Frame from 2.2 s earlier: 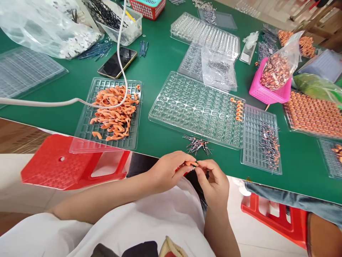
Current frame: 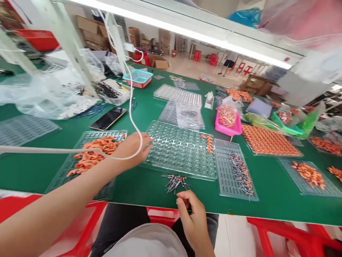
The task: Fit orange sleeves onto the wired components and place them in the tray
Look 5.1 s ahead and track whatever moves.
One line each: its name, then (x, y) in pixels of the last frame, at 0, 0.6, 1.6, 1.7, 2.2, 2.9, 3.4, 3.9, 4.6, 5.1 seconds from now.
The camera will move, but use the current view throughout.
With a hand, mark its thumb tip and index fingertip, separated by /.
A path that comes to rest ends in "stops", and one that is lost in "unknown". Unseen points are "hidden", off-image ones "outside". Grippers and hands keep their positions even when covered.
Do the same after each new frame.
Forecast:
orange plastic sleeve: hidden hidden (162, 185) (160, 185) (163, 188) (160, 200) (159, 200) (159, 200) (161, 197) (165, 196)
small wired component: hidden hidden (183, 179) (183, 179) (188, 187) (171, 205) (170, 207) (172, 207) (176, 202) (175, 199)
right hand: (180, 199)/(176, 200) (206, 209)/(202, 207) (186, 180)/(186, 182) (187, 181)/(186, 183) (192, 185)/(194, 179) (176, 209)/(172, 205) (176, 211)/(171, 209) (178, 209)/(176, 211) (182, 206)/(181, 207) (180, 204)/(179, 204)

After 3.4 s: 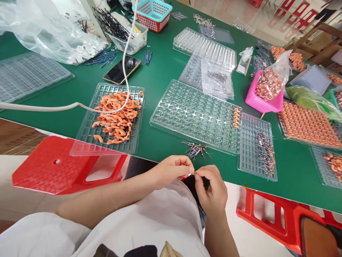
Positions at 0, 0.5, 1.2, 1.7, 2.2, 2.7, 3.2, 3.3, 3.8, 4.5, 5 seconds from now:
orange plastic sleeve: (183, 165) (184, 165) (186, 163) (189, 162) (188, 163) (191, 165) stops
small wired component: (194, 173) (196, 173) (199, 170) (198, 167) (197, 167) (195, 166) (194, 167) (194, 167) (196, 169) hidden hidden
left hand: (195, 172)/(190, 174) (196, 172)/(189, 174) (194, 166)/(195, 167) (192, 166)/(197, 164) (191, 167)/(196, 164) (188, 166)/(198, 162) (186, 169)/(199, 162) (185, 169)/(199, 160) (188, 169)/(194, 167) (188, 170)/(195, 166) (189, 171)/(192, 163)
right hand: (198, 177)/(196, 175) (202, 176)/(201, 177) (206, 174)/(206, 175) (203, 172)/(203, 172) (201, 172)/(201, 171) (198, 172)/(195, 167) (196, 172)/(193, 168) (195, 172)/(194, 168) (193, 175)/(197, 167) (195, 174)/(194, 170) (198, 170)/(196, 173)

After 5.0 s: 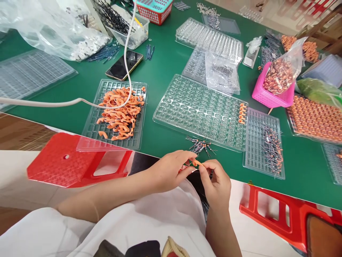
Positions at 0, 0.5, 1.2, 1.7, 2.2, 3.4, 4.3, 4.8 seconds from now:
orange plastic sleeve: hidden hidden hidden hidden hidden (187, 137) (188, 151) (188, 159)
small wired component: hidden hidden hidden hidden hidden (209, 146) (202, 162) (201, 165)
left hand: (193, 168)/(196, 159) (185, 163)/(188, 166) (102, 92)/(106, 97) (179, 100)/(177, 100) (243, 121)/(240, 123) (187, 136)/(188, 134) (193, 158)/(196, 152) (205, 164)/(195, 167)
right hand: (202, 167)/(200, 170) (197, 167)/(196, 170) (195, 167)/(193, 165) (211, 168)/(206, 168) (224, 176)/(219, 176) (214, 150)/(210, 148) (211, 159)/(212, 156) (204, 168)/(207, 165)

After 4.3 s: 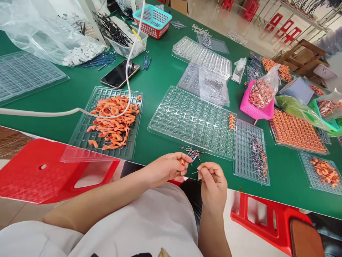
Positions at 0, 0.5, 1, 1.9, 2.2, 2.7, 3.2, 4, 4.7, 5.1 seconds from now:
orange plastic sleeve: (182, 161) (182, 169) (181, 171) (181, 173) (179, 178) (180, 164) (188, 170) stops
small wired component: (196, 171) (195, 175) (193, 178) (195, 180) (194, 179) (200, 173) (199, 175) (197, 173) stops
left hand: (187, 168)/(190, 162) (199, 174)/(189, 177) (195, 177)/(189, 181) (194, 179)/(188, 183) (190, 178)/(185, 184) (186, 169)/(190, 163) (193, 171)/(194, 173) (190, 174)/(194, 174) stops
right hand: (204, 168)/(205, 166) (197, 178)/(200, 175) (196, 181)/(195, 181) (200, 180)/(199, 184) (200, 179)/(198, 184) (206, 175)/(205, 178) (204, 176)/(202, 179) (201, 174)/(200, 177) stops

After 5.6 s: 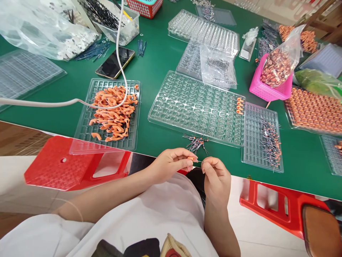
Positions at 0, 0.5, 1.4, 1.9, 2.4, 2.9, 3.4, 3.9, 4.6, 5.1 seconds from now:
orange plastic sleeve: (191, 158) (191, 159) (190, 160) (191, 160) (191, 160) (193, 160) (194, 162) (194, 161) (194, 165) (197, 161)
right hand: (205, 163)/(204, 166) (205, 162)/(204, 165) (204, 162)/(203, 164) (204, 162)/(203, 163) (203, 163)/(203, 166) (202, 166)/(199, 165) (202, 168)/(198, 164) (198, 168)/(201, 160) (200, 170)/(197, 165) (204, 163)/(202, 168)

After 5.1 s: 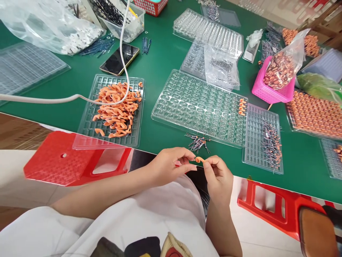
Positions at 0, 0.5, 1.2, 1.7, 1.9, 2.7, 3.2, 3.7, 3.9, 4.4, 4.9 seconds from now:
orange plastic sleeve: (199, 159) (196, 165) (195, 165) (186, 162) (170, 150) hidden hidden hidden hidden hidden hidden
orange plastic sleeve: hidden hidden hidden hidden hidden hidden hidden hidden (231, 127) (188, 142) hidden
small wired component: hidden hidden hidden hidden hidden hidden hidden hidden hidden (204, 145) (206, 157)
left hand: (195, 166)/(195, 160) (190, 164)/(190, 170) (187, 163)/(188, 169) (183, 163)/(186, 161) (166, 151)/(172, 149) (227, 107)/(228, 107) (246, 107)/(242, 103) (251, 108)/(246, 109) (231, 127)/(229, 123) (189, 143)/(189, 144) (199, 153)/(202, 154)
right hand: (206, 162)/(205, 167) (204, 164)/(204, 171) (202, 163)/(203, 170) (190, 163)/(190, 166) (183, 164)/(183, 154) (208, 164)/(204, 158) (231, 171)/(227, 168) (232, 168)/(229, 164) (227, 160)/(223, 158) (209, 147)/(207, 149) (215, 154)/(215, 150)

